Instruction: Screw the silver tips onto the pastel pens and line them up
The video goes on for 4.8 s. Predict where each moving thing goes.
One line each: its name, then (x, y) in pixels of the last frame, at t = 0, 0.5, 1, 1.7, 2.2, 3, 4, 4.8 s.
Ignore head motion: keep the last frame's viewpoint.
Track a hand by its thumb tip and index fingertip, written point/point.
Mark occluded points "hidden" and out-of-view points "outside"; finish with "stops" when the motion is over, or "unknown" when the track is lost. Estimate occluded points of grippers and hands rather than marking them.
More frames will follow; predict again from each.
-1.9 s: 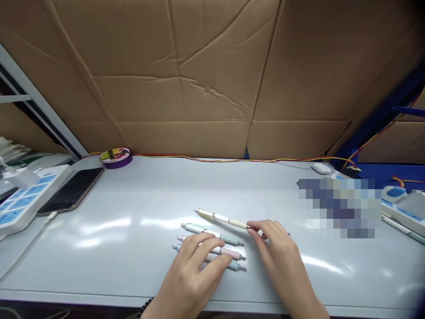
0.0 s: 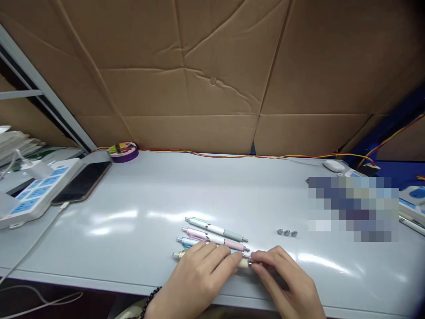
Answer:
cream and white pen: (214, 260) (215, 262) (215, 260) (218, 251) (217, 253) (215, 254) (214, 253) (213, 249)
silver pen tip: (280, 232) (280, 232) (280, 232) (280, 232) (280, 232) (280, 232) (280, 232) (282, 241)
silver pen tip: (251, 263) (259, 264) (290, 251) (303, 233) stops
left hand: (231, 263)/(240, 260) (225, 265)/(248, 262) (228, 263)/(246, 261) (226, 258)/(239, 260) (227, 259)/(240, 261) (228, 260)/(239, 262) (224, 261)/(240, 264) (214, 253)/(232, 249)
right hand: (255, 265)/(250, 263) (265, 269)/(263, 273) (294, 257)/(295, 255) (307, 239)/(304, 223) (319, 238)/(316, 227) (263, 264)/(253, 257) (258, 265)/(249, 260) (288, 244)/(285, 245)

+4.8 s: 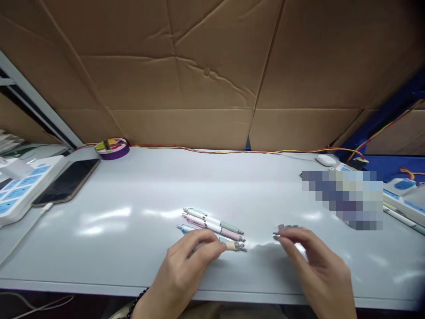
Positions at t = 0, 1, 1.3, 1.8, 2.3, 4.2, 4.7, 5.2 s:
cream and white pen: (207, 247) (211, 253) (210, 253) (210, 254) (211, 254) (252, 292) (257, 279) (271, 229)
blue and white pen: (191, 231) (191, 231) (191, 231) (191, 231) (191, 231) (191, 231) (191, 231) (212, 238)
silver pen tip: (277, 236) (248, 254) (248, 253) (247, 254) (248, 254) (254, 241) (299, 253) (315, 257)
left hand: (209, 250)/(226, 246) (217, 258)/(233, 257) stops
right hand: (282, 239)/(279, 240) (248, 254)/(245, 260) (248, 257)/(243, 248) (249, 254)/(244, 252) (248, 253)/(246, 261) (253, 245)/(244, 259) (287, 253)/(280, 254) (294, 245)/(301, 246)

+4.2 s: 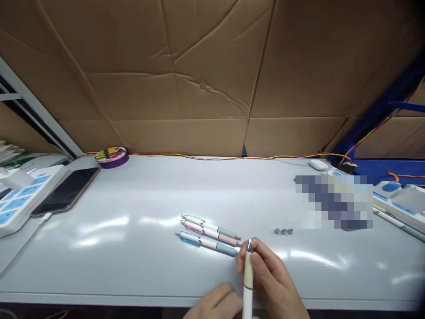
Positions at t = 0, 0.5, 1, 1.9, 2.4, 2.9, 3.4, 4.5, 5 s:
cream and white pen: (248, 294) (252, 281) (265, 233) (237, 219) stops
blue and white pen: (208, 244) (208, 244) (209, 243) (214, 255) (211, 257) (213, 259) (212, 257) (227, 242) (225, 256)
silver pen tip: (250, 245) (291, 255) (307, 259) (259, 240) stops
silver pen tip: (277, 231) (277, 231) (277, 231) (279, 232) (250, 255) (245, 262) (247, 257) (244, 217) (238, 222)
right hand: (249, 249)/(241, 263) (280, 255)/(275, 257) (288, 248)/(294, 249) (281, 238)/(279, 234) (251, 257)/(248, 257) (247, 258)/(239, 263) (250, 255)/(242, 251) (239, 263)/(234, 233) (238, 263)/(229, 238)

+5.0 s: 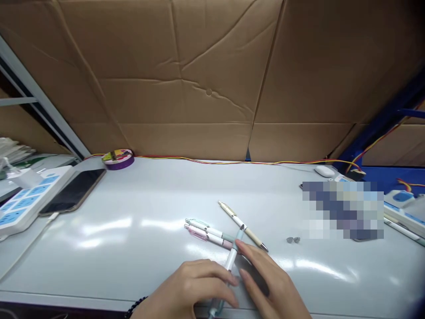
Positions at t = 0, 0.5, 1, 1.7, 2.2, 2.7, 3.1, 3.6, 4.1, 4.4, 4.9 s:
blue and white pen: (230, 263) (228, 263) (238, 263) (284, 230) (257, 217) stops
pink and white pen: (214, 239) (214, 239) (214, 239) (214, 239) (214, 239) (217, 242) (213, 255) (214, 258) (217, 261) stops
silver pen tip: (243, 228) (240, 226) (272, 246) (326, 273) (299, 256) (277, 241) stops
silver pen tip: (290, 240) (290, 240) (290, 240) (290, 240) (290, 240) (290, 240) (293, 239) (282, 252) (267, 257) (258, 261) (256, 261)
left hand: outside/(239, 318) outside (214, 285)/outside (195, 253)/(209, 256) (204, 254)/(217, 260) (208, 253)/(221, 246) (215, 256)/(221, 248) (217, 259)/(218, 260) (223, 266)/(222, 264) stops
right hand: (243, 271)/(234, 244) (243, 270)/(232, 243) (274, 256)/(273, 227) (304, 261)/(305, 259) (277, 244)/(269, 234) (289, 243)/(283, 226) (291, 242)/(286, 226) (291, 248)/(298, 245) unknown

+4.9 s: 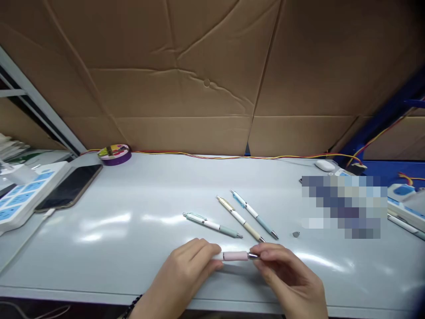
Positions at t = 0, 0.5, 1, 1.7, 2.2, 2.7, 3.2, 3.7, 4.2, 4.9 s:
pink and white pen: (214, 257) (215, 258) (215, 260) (215, 260) (215, 261) (215, 261) (216, 263) (217, 263) (217, 262) (220, 272)
silver pen tip: (254, 256) (254, 256) (252, 257) (252, 257) (252, 258) (255, 259) (256, 262) (257, 264) (256, 262) (261, 276)
left hand: (220, 261)/(220, 260) (220, 261)/(221, 261) (218, 262)/(220, 264) (218, 259)/(219, 266) (218, 259)/(220, 263) (219, 261)/(220, 264) (219, 263)/(221, 267) (219, 262)/(220, 268) (218, 259)/(220, 265) (221, 266)/(220, 277)
right hand: (258, 259)/(260, 262) (253, 253)/(251, 256) (256, 257)/(250, 258) (253, 258)/(250, 256) (254, 259)/(250, 260) (253, 258)/(250, 261) (250, 259)/(251, 267) (294, 254)/(268, 236) (281, 254)/(253, 261) (284, 257)/(260, 275)

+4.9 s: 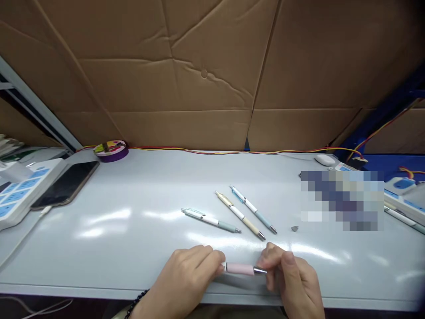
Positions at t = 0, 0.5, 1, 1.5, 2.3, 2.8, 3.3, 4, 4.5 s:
pink and white pen: (218, 267) (216, 259) (221, 261) (222, 261) (225, 273) (225, 273) (225, 271) (231, 267) (262, 219)
silver pen tip: (260, 270) (256, 257) (258, 256) (260, 254) (263, 264) (264, 265) (263, 266) (269, 267) (291, 240)
left hand: (219, 261)/(219, 271) (218, 256)/(221, 261) (225, 263)/(222, 264) (225, 265)/(223, 262) (221, 303)/(221, 277) (224, 298)/(223, 275) (211, 265)/(216, 275) (214, 256)/(216, 255) (209, 243)/(216, 220)
right hand: (283, 252)/(258, 269) (256, 256)/(255, 247) (255, 251)/(243, 250) (253, 261)/(248, 253) (246, 266)/(252, 268) (246, 265)/(252, 268) (244, 266)/(250, 270) (256, 259)/(260, 266) (287, 241)/(279, 231)

